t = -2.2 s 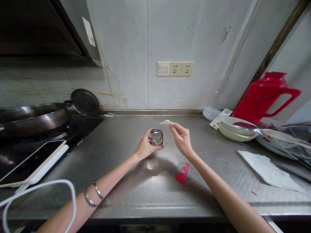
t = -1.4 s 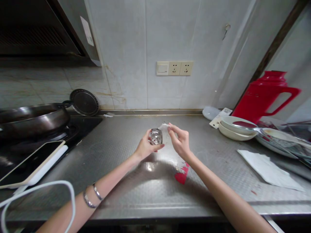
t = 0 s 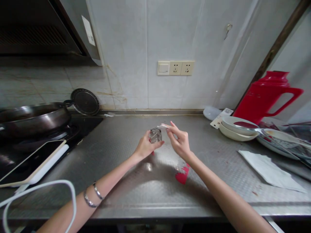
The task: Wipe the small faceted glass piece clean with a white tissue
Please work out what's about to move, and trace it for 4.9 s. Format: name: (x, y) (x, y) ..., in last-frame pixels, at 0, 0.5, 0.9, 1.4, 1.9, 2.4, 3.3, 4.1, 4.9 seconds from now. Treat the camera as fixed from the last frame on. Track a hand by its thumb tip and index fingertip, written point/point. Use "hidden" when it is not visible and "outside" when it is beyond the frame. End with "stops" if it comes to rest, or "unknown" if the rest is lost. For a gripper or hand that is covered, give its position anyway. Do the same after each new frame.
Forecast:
small faceted glass cup: (155, 135) (152, 133) (157, 140) (152, 136) (151, 135) (153, 135) (164, 155) (159, 146) (152, 141)
small folded white tissue: (164, 126) (161, 135) (162, 129) (157, 132) (155, 132) (151, 140) (163, 140) (165, 143) (153, 146)
left hand: (164, 142)/(157, 134) (162, 141)/(154, 131) (165, 151)/(156, 133) (163, 144)/(153, 132) (154, 137)/(160, 136) (147, 128)/(155, 140) (159, 136)/(174, 159) (152, 136)/(166, 154) (144, 135)/(155, 141)
right hand: (168, 132)/(160, 128) (167, 136)/(160, 137) (164, 131)/(167, 140) (160, 137)/(154, 136) (159, 139)/(153, 133) (157, 149)/(150, 141) (172, 146)/(163, 141) (171, 153)/(164, 145) (156, 156)/(150, 147)

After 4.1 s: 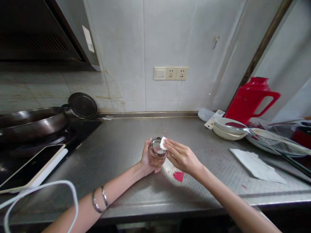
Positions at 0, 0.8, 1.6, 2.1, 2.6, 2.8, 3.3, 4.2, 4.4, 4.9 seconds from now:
small faceted glass cup: (157, 147) (150, 142) (149, 146) (157, 144) (154, 143) (153, 145) (155, 141) (154, 143) stops
small folded white tissue: (163, 143) (152, 146) (146, 135) (158, 133) (156, 132) (153, 135) (151, 148) (162, 136) stops
left hand: (150, 138)/(165, 154) (143, 137)/(154, 143) (146, 136)/(156, 146) (159, 142)/(159, 140) (155, 137)/(156, 138) (150, 135)/(160, 144) (149, 134)/(156, 145) (147, 134)/(159, 145) (152, 135)/(159, 144) (148, 134)/(159, 143)
right hand: (169, 152)/(162, 145) (155, 156)/(149, 147) (151, 143)/(144, 138) (161, 133)/(162, 142) (160, 139)/(155, 133) (158, 144)/(152, 136) (157, 158)/(150, 152) (166, 138)/(161, 140) (166, 135)/(161, 141) (165, 138)/(159, 138)

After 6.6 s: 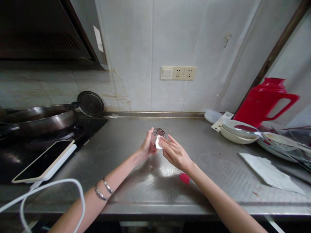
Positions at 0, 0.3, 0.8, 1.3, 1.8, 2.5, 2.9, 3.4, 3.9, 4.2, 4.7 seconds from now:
small faceted glass cup: (157, 137) (155, 137) (162, 146) (158, 142) (156, 144) (160, 145) (159, 144) (160, 142) (158, 142) stops
small folded white tissue: (159, 142) (161, 141) (164, 136) (158, 145) (154, 140) (162, 139) (162, 139) (159, 142) (156, 146) (160, 142) (158, 145)
left hand: (153, 128)/(163, 140) (148, 128)/(162, 137) (157, 135)/(166, 148) (154, 133)/(161, 144) (153, 134)/(155, 148) (155, 135)/(159, 150) (154, 134)/(159, 148) (154, 134)/(161, 147) (154, 134)/(161, 144) (154, 132)/(161, 144) (151, 131)/(162, 140)
right hand: (165, 151)/(158, 144) (167, 150)/(159, 143) (170, 144)/(163, 137) (164, 152)/(157, 147) (160, 146)/(155, 144) (169, 145)/(160, 145) (169, 145)/(160, 144) (168, 147)/(158, 145) stops

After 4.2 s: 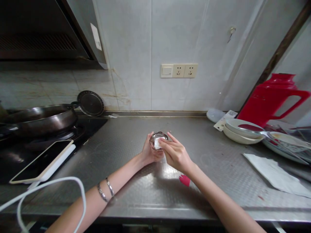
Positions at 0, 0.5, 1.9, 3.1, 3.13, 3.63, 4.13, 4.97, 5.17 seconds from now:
small faceted glass cup: (158, 140) (157, 140) (158, 140) (161, 141) (161, 141) (160, 138) (161, 140) (164, 138) (165, 138)
small folded white tissue: (158, 143) (156, 145) (161, 142) (173, 134) (173, 134) (171, 137) (167, 132) stops
left hand: (152, 132)/(160, 144) (150, 131)/(161, 141) (152, 132)/(160, 144) (166, 142)/(164, 136) (166, 144)/(164, 136) (167, 149)/(158, 132) (166, 150)/(160, 133) (168, 150)/(166, 132) (169, 148)/(166, 132)
right hand: (167, 149)/(157, 145) (166, 149)/(156, 145) (169, 149)/(158, 144) (176, 131)/(173, 133) (176, 131)/(173, 134) (168, 135)/(166, 135) (166, 132)/(162, 130) stops

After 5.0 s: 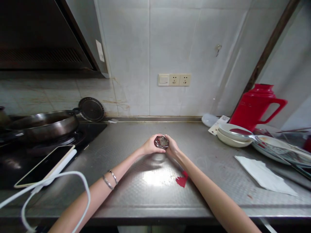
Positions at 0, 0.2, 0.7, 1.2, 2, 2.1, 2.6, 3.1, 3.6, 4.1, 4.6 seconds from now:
left hand: (165, 153)/(164, 137) (167, 152)/(164, 137) (167, 146)/(157, 137) (168, 150)/(162, 139) (169, 152)/(162, 139) (168, 152)/(161, 138) (168, 150)/(159, 135) (166, 148)/(157, 137) (168, 151)/(160, 136) (168, 149)/(158, 134) (166, 147)/(156, 136)

